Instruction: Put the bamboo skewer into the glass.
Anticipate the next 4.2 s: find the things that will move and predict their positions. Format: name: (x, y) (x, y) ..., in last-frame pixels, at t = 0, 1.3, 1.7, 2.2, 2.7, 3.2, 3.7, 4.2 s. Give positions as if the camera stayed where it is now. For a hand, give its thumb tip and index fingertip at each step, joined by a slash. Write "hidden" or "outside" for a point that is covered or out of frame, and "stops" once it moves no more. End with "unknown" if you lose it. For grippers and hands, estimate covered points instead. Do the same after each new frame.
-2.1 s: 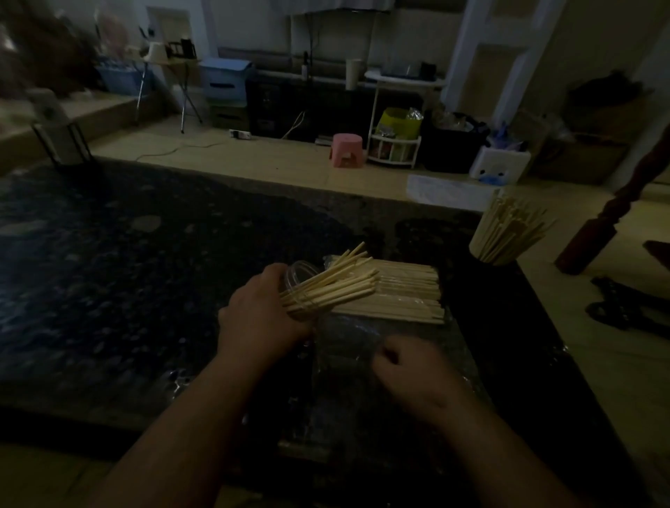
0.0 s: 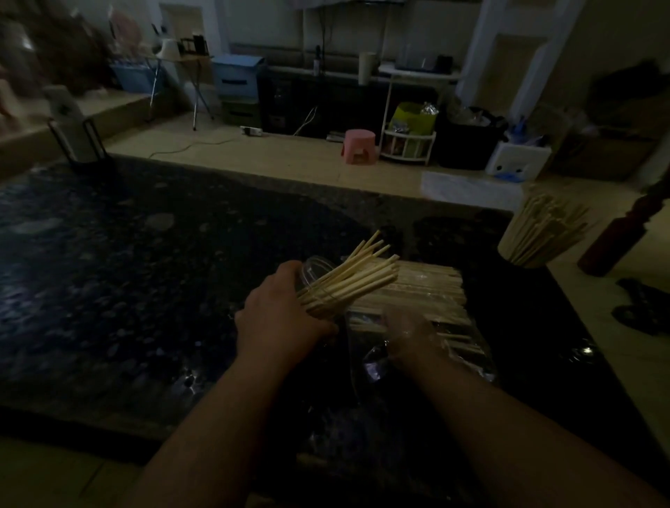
clear glass jar: (309, 287) (320, 297) (317, 301) (330, 309) (333, 312) stops
small bunch of bamboo skewers: (417, 333) (448, 394) (465, 337) (492, 315) (477, 309) (428, 303) (388, 312) (386, 311)
left hand: (341, 328)/(303, 262) (351, 340)/(316, 274) (350, 345)/(308, 270) (357, 346)/(331, 283) (354, 348)/(331, 284) (361, 347)/(340, 284) (361, 346)/(339, 280) (361, 341)/(338, 280)
right hand: (373, 341)/(378, 328) (380, 395)/(392, 378) (441, 302)/(461, 331) (481, 280)/(463, 278) (461, 275)/(438, 285) (432, 278)/(439, 281) (450, 280)/(447, 283) (435, 287)/(443, 288)

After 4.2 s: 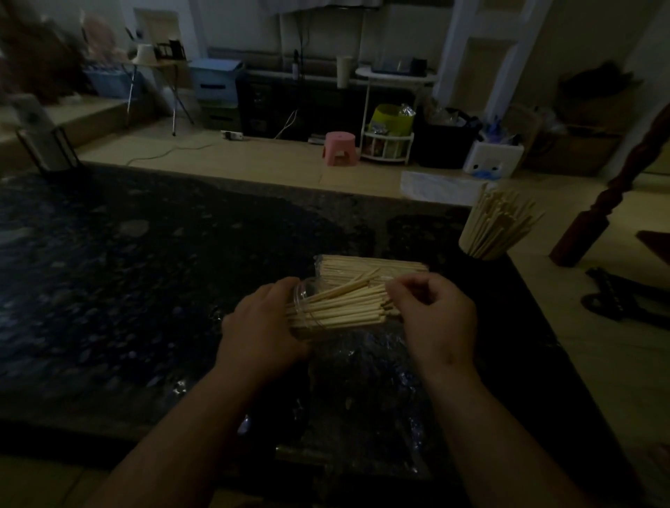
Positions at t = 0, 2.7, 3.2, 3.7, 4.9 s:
clear glass jar: (299, 308) (273, 283) (273, 284) (277, 285) (278, 297)
small bunch of bamboo skewers: hidden hidden hidden (383, 322) (402, 344)
left hand: (323, 334)/(301, 277) (304, 316)/(266, 260) (306, 319)/(268, 259) (309, 321)/(272, 262) (309, 333)/(270, 274)

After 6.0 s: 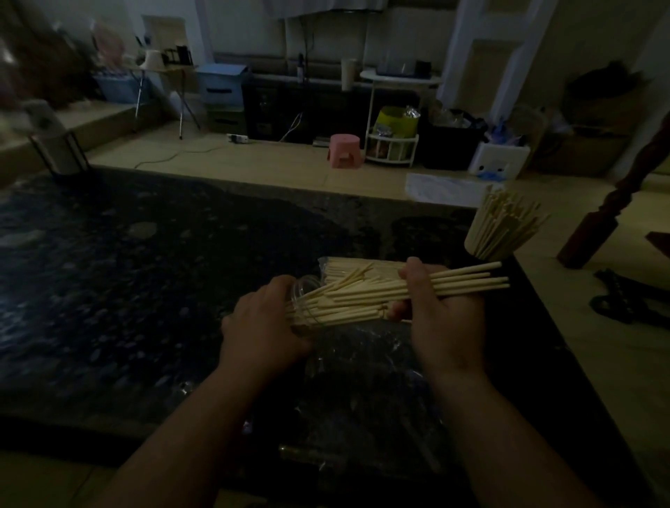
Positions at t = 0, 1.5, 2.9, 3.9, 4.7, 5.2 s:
clear glass jar: (299, 305) (294, 296) (276, 280) (279, 280) (290, 287) (286, 294)
small bunch of bamboo skewers: (414, 287) (327, 290) hidden hidden hidden hidden
small bunch of bamboo skewers: hidden hidden hidden (388, 320) (388, 359) (423, 343)
left hand: (324, 334)/(299, 282) (316, 333)/(292, 273) (308, 314)/(269, 256) (311, 314)/(274, 258) (324, 323)/(287, 262) (318, 324)/(281, 268)
right hand: (414, 258)/(399, 276) (402, 282)/(396, 283) (350, 330)/(357, 300) (354, 338)/(358, 314) (349, 350)/(346, 342) (363, 334)/(391, 345)

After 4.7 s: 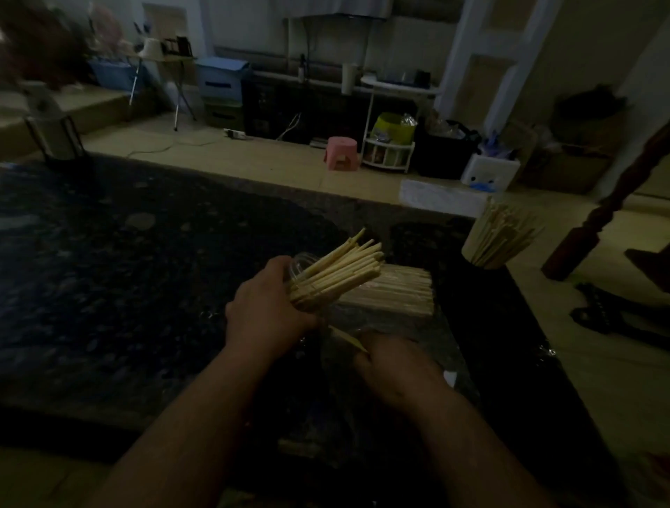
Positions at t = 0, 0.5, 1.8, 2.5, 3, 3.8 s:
clear glass jar: (298, 284) (294, 291) (307, 301) (315, 301) (317, 302) (296, 288)
small bunch of bamboo skewers: (389, 358) (430, 342) (412, 293) (362, 297) hidden hidden
left hand: (331, 320)/(296, 260) (324, 322)/(289, 265) (324, 335)/(306, 280) (335, 331)/(317, 279) (336, 332)/(318, 281) (322, 323)/(294, 265)
right hand: (353, 348)/(349, 340) (373, 332)/(399, 343) (408, 265)/(397, 274) (412, 265)/(438, 259) (382, 285)/(388, 263) (389, 325)/(385, 343)

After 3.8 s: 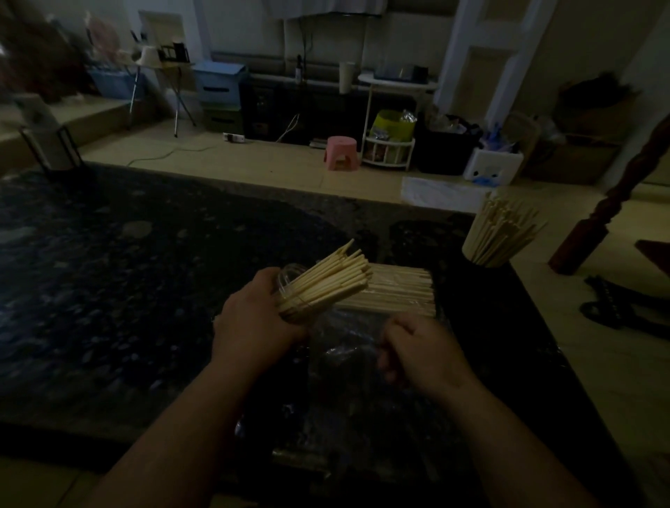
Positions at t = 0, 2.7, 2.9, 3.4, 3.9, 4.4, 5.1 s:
clear glass jar: (288, 294) (282, 285) (284, 288) (288, 301) (287, 303) (295, 310) (296, 310)
small bunch of bamboo skewers: hidden (393, 346) (393, 363) (422, 389) (438, 333) (421, 297) (409, 298)
left hand: (315, 329)/(286, 271) (319, 318)/(279, 263) (319, 322)/(279, 265) (326, 339)/(280, 269) (318, 340)/(284, 279) (320, 347)/(297, 288) (324, 343)/(301, 290)
right hand: (386, 329)/(382, 348) (338, 342)/(345, 323) (344, 346)/(348, 341) (362, 362)/(371, 360) (379, 309)/(397, 320) (403, 276)/(405, 285) (421, 263)/(400, 286)

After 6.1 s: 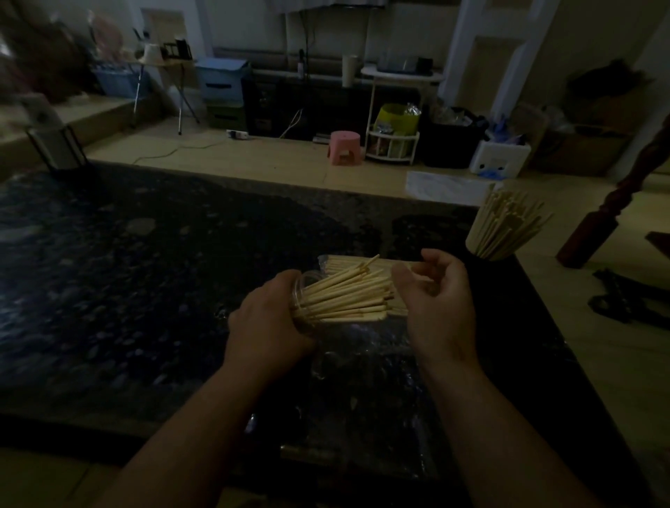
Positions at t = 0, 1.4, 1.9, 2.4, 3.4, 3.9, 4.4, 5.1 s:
clear glass jar: (305, 300) (282, 290) (278, 281) (275, 279) (280, 283) (281, 283) (281, 284) (293, 302)
small bunch of bamboo skewers: hidden hidden hidden hidden hidden hidden (389, 335) (412, 383)
left hand: (329, 331)/(309, 283) (314, 324)/(282, 267) (312, 312)/(271, 256) (310, 310)/(269, 255) (313, 316)/(274, 259) (316, 318)/(277, 261) (314, 319)/(276, 260) (329, 341)/(293, 278)
right hand: (397, 262)/(418, 248) (372, 364)/(357, 342) (358, 330)/(366, 304) (351, 314)/(355, 300) unknown

